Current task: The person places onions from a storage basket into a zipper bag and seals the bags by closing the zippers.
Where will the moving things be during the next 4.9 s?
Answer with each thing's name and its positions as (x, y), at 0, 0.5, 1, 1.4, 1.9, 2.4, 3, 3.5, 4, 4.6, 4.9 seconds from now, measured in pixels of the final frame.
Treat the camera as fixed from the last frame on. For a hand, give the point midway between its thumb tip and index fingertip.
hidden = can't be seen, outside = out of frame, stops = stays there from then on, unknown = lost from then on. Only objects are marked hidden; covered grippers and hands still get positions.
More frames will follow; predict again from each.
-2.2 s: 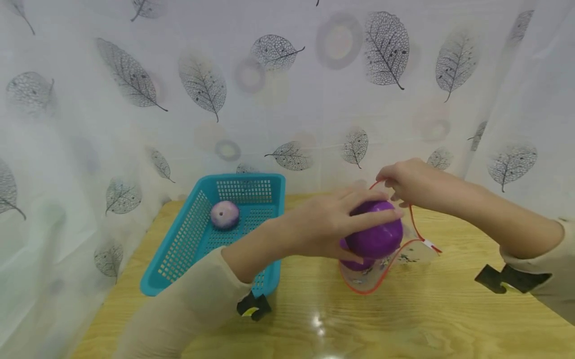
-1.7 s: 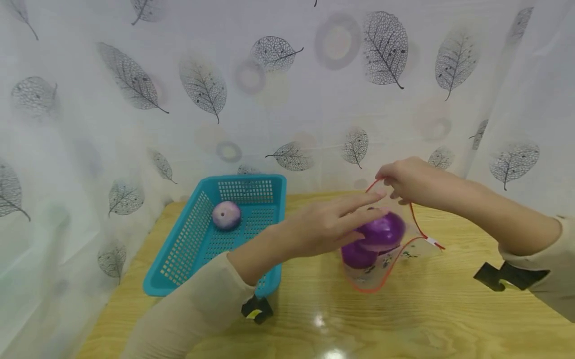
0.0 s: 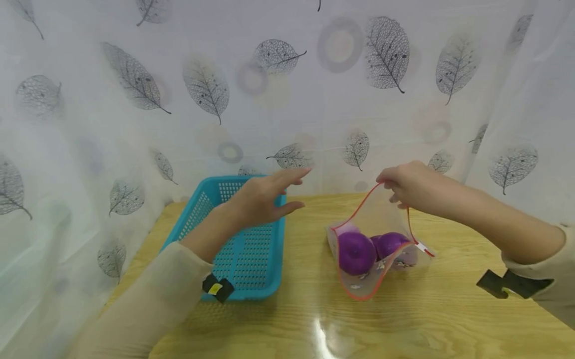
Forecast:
pale purple onion: (228, 216) (228, 216) (228, 216) (228, 216) (228, 216) (228, 216) (227, 214) (227, 216) (226, 229) stops
left hand: (306, 191) (292, 189) (276, 187) (261, 186) (250, 188) (238, 200) (233, 210) (235, 221) (237, 232) stops

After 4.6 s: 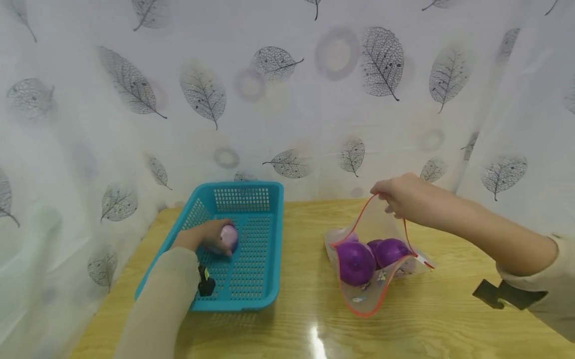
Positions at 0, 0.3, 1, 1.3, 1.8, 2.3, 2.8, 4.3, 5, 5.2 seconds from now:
pale purple onion: (225, 237) (223, 237) (232, 225) (237, 225) (251, 231) (269, 246) (280, 254) (368, 248) (383, 259) (382, 258)
left hand: (232, 240) (229, 241) (239, 230) (245, 232) (256, 239) (271, 255) (282, 268) (373, 268) (379, 251) (373, 258)

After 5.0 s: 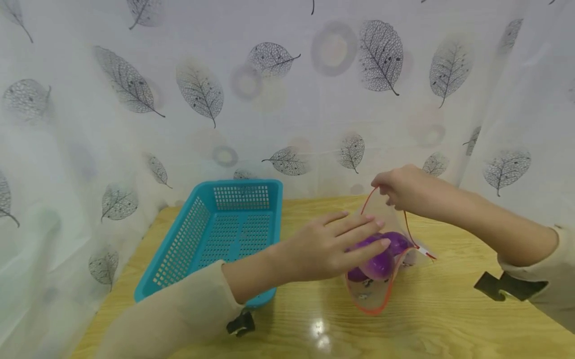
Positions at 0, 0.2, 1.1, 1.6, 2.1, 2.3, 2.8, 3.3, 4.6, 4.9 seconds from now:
pale purple onion: (374, 257) (372, 256) (359, 236) stops
cartoon-printed bag with red zipper: (383, 248) (383, 249) (379, 248) (379, 250) (380, 252) (381, 252) (382, 235) (374, 225) (358, 223) (356, 226)
left hand: (376, 248) (370, 255) (343, 244) (347, 248) (345, 249) (344, 247) (332, 227) (319, 212) (301, 188) (298, 181)
right hand: (377, 192) (377, 192) (376, 192) (377, 194) (377, 194) (378, 192) (380, 186) (391, 183) (432, 206) (434, 204)

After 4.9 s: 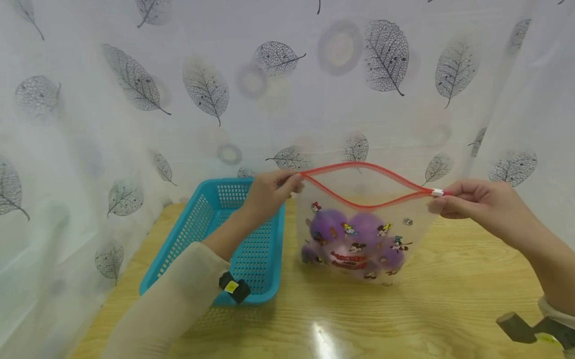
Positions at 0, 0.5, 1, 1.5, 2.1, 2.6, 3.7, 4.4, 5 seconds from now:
cartoon-printed bag with red zipper: (359, 225) (361, 229) (360, 229) (361, 229) (362, 231) (363, 232) stops
left hand: (303, 180) (308, 176) (324, 166) (348, 159) (391, 166) (426, 179) (433, 206) (425, 210) (421, 208)
right hand: (438, 205) (437, 208) (437, 211) (436, 211) (437, 211) (436, 211) (434, 213) stops

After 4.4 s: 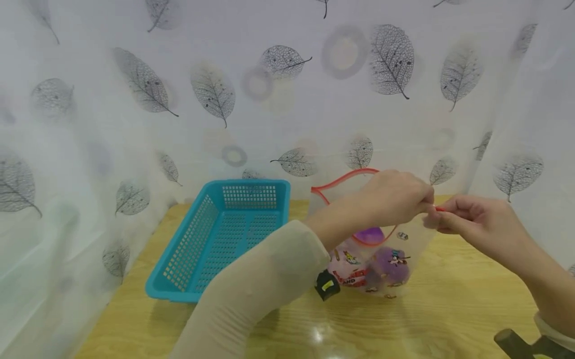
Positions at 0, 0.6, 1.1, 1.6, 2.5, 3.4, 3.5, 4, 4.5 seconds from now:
left hand: (430, 212) (426, 210) (412, 205) (413, 206) (405, 207) (369, 197) (366, 197) (351, 196) (337, 193)
right hand: (435, 219) (439, 220) (440, 217) (428, 211) (437, 212) (451, 210) stops

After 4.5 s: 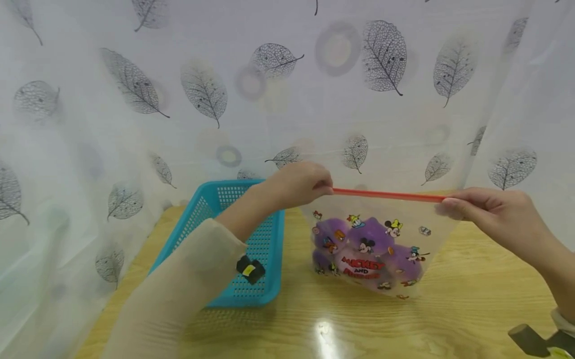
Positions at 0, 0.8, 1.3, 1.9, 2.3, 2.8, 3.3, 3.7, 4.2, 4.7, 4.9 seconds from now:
cartoon-printed bag with red zipper: (372, 238) (372, 237) (372, 238) (373, 250) (377, 265) (368, 263) (363, 256) (360, 252) (356, 250) (355, 253) (355, 256)
left hand: (331, 193) (307, 192) (304, 192) (303, 207) (301, 217) (299, 205) (299, 195) (301, 192) (299, 192) (294, 198) (292, 201)
right hand: (447, 206) (449, 205) (448, 205) (455, 212) (459, 219) (443, 208) (427, 198) (416, 189) (401, 190) (392, 199) (387, 201)

